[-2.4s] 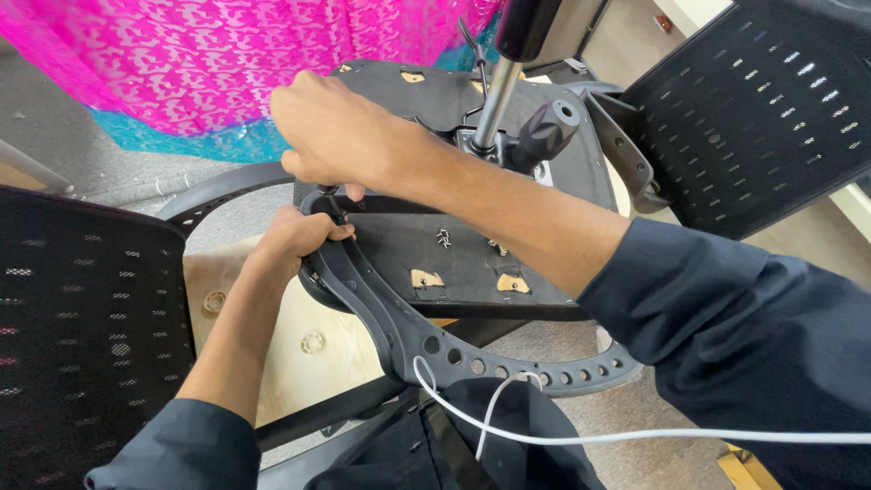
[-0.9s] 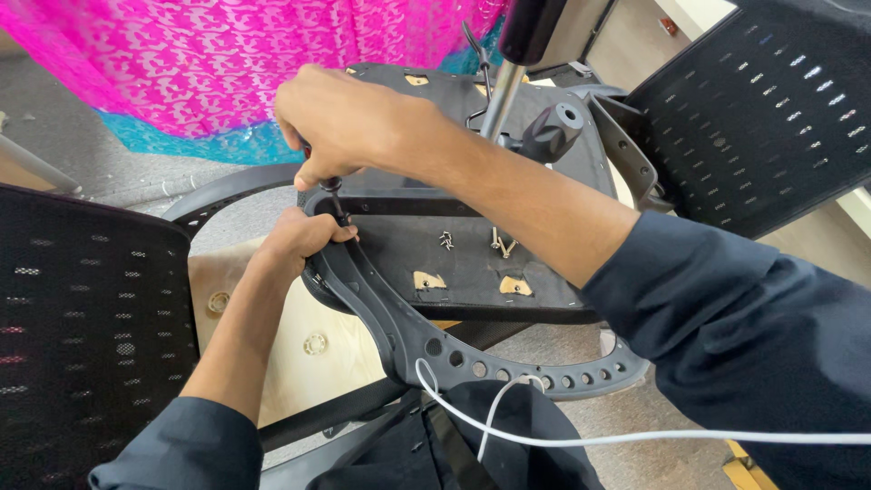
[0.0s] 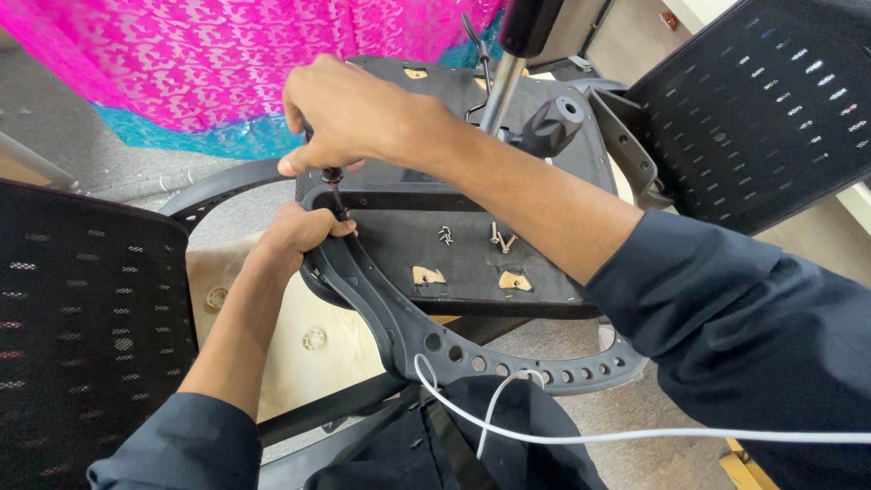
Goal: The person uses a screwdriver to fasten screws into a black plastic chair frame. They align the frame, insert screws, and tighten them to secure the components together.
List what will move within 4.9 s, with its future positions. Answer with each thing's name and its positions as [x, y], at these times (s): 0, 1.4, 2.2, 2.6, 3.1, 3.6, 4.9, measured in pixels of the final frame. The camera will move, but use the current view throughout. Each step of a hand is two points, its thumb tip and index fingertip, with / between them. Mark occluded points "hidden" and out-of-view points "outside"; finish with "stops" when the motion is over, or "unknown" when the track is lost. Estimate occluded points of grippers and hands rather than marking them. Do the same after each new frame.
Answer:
red and black screwdriver: [329, 169] [308, 172] [324, 162] stops
right hand: [287, 168]/[306, 123] [289, 186]/[298, 151] [274, 158]/[289, 121] [318, 170]/[299, 139] [280, 134]/[331, 138] [305, 162]/[300, 140] [314, 172]/[316, 141]

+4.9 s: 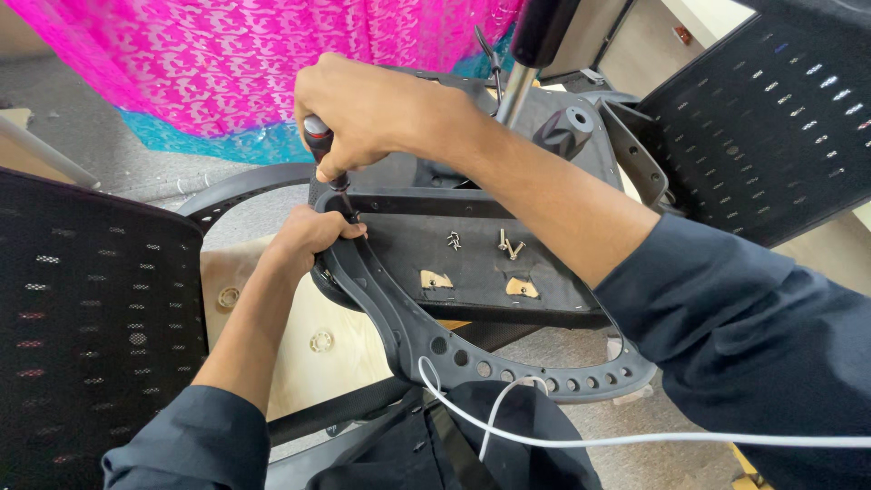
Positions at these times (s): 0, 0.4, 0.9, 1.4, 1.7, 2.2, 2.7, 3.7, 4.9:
red and black screwdriver: [333, 170] [335, 175] [341, 174] [342, 179] [353, 176] [345, 173] [333, 182] [344, 174] [339, 171]
right hand: [327, 175]/[330, 146] [320, 158]/[352, 159] [313, 170]/[332, 135] [341, 171]/[372, 160] [346, 149]/[377, 164] [325, 184]/[319, 141] [320, 170]/[351, 163] [344, 162]/[343, 154] [345, 170]/[334, 151]

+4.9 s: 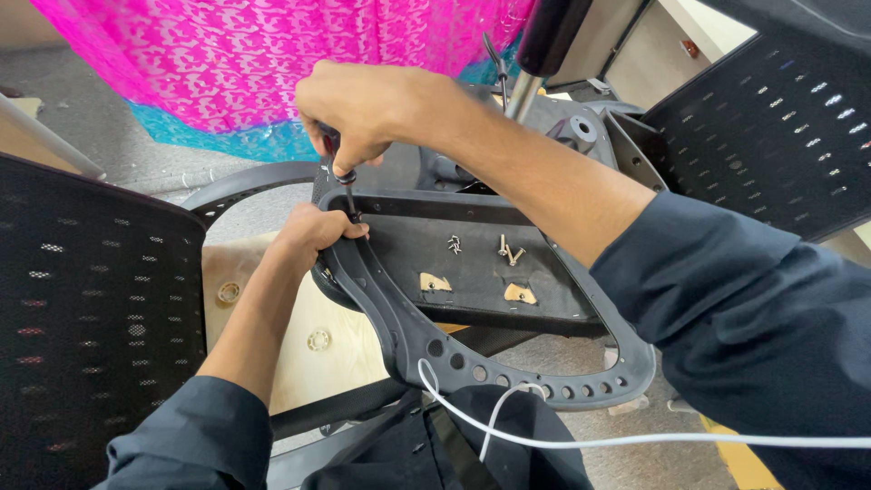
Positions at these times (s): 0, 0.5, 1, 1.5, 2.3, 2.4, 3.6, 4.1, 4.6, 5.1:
red and black screwdriver: [342, 167] [337, 178] [344, 174] [342, 178] [351, 166] [374, 162] [578, 242] [579, 249] stops
black plastic armrest frame: [407, 332] [409, 335] [408, 332] [411, 337] [408, 329] [406, 328] [417, 316] [427, 331] stops
left hand: [361, 229]/[355, 230] [361, 232]/[354, 233] [362, 230]/[356, 229] [365, 232]/[355, 234] [360, 224]/[352, 218] [360, 225]/[350, 215] [423, 237]/[429, 227] [446, 224]/[449, 211] [441, 225]/[440, 215] [433, 237]/[435, 232]
right hand: [348, 166]/[337, 148] [335, 154]/[345, 157] [348, 177]/[340, 154] [346, 170]/[364, 163] [340, 148]/[370, 154] [375, 145]/[407, 156] [592, 227]/[582, 234] [599, 234]/[590, 237] [593, 238]/[583, 240] [590, 236]/[578, 238]

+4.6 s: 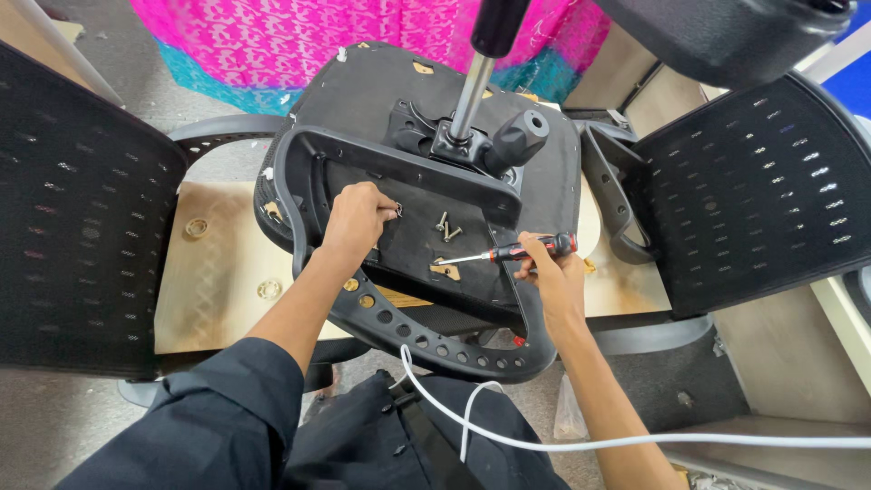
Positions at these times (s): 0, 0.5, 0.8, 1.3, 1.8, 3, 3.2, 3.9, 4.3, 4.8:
red and black screwdriver: [514, 252] [511, 249] [510, 246] [506, 247] [503, 247] [503, 244] [500, 244] [500, 242] [497, 224] [395, 178]
small dark screw: hidden [391, 219] [380, 215] [385, 240] [409, 254] [412, 252] [411, 250] [409, 247] [401, 224] [351, 229]
left hand: [395, 213]/[396, 203] [387, 224]/[389, 219] [380, 208]/[375, 209] [387, 221]/[396, 249] [403, 250]/[405, 242] [403, 255]/[410, 249] [401, 253]/[408, 248] [400, 252]/[407, 243] [393, 248]/[390, 231] [297, 229]/[280, 219]
right hand: [527, 238]/[522, 242] [524, 235]/[517, 239] [531, 231]/[521, 240] [528, 230]/[517, 240] [528, 229]/[515, 239] [528, 230]/[516, 235] [525, 236]/[514, 233] [524, 232]/[513, 243] [523, 212]/[512, 224] [389, 161]/[406, 173]

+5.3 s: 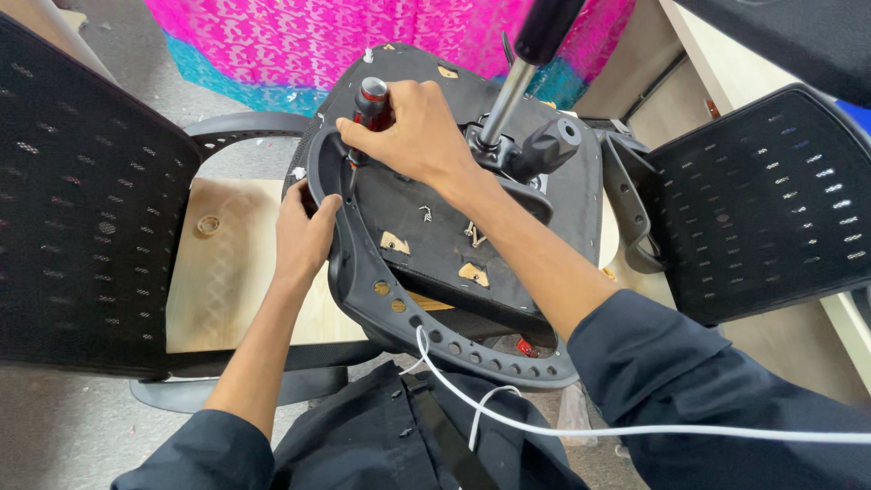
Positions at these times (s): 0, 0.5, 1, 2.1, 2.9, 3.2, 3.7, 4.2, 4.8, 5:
small dark screw: [350, 195] [353, 199] [354, 203] [353, 204] [358, 205] stops
left hand: [335, 200]/[314, 184] [334, 198]/[314, 183] [334, 199]/[315, 184] [334, 201]/[315, 185] [385, 170]/[354, 139] [373, 166]/[361, 146] [370, 172]/[362, 133] [363, 168]/[362, 148] [362, 163]/[347, 147] [360, 166]/[353, 146]
right hand: [341, 125]/[376, 126] [342, 121]/[376, 122] [342, 124]/[375, 123] [343, 121]/[376, 129] [339, 114]/[373, 147] [349, 149]/[392, 138] [356, 151]/[380, 126] [355, 153]/[354, 112] [338, 153]/[367, 128] [347, 153]/[350, 104]

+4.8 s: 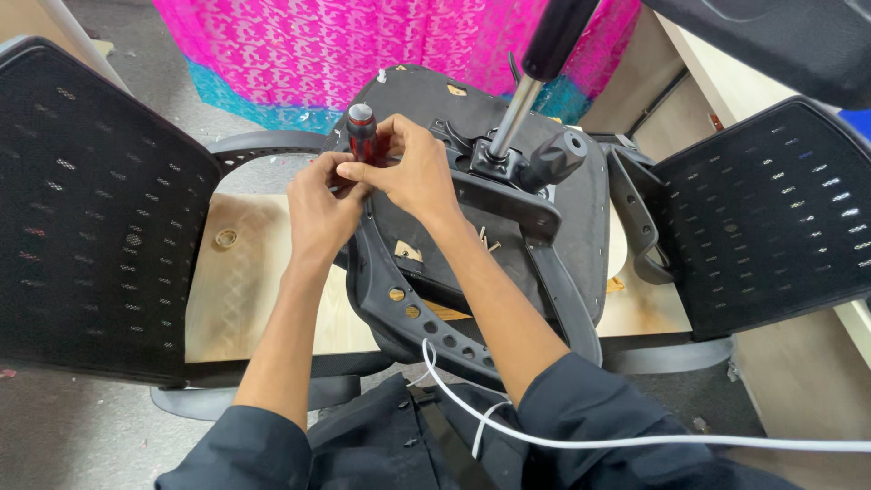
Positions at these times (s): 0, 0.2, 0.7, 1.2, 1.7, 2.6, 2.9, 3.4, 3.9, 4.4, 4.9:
red and black screwdriver: [365, 155] [359, 155] [366, 157] [386, 153] [388, 153] [388, 151] [389, 150] [389, 151] [392, 154] [403, 148] [408, 143]
left hand: [367, 179]/[353, 164] [365, 181]/[359, 163] [371, 180]/[357, 167] [381, 179]/[374, 156] [386, 181]/[376, 158] [388, 180]/[376, 158] [387, 181]/[376, 160] [387, 184]/[375, 162] [360, 222]/[363, 218] [362, 229]/[363, 225] [364, 231]/[350, 230]
right hand: [344, 170]/[372, 146] [353, 170]/[355, 124] [351, 171]/[374, 134] [368, 163]/[395, 138] [370, 160]/[389, 148] [370, 161]/[390, 152] [369, 161]/[389, 153] [369, 164]/[387, 154] [373, 163]/[389, 151] [385, 152]/[404, 143] [392, 148]/[411, 138]

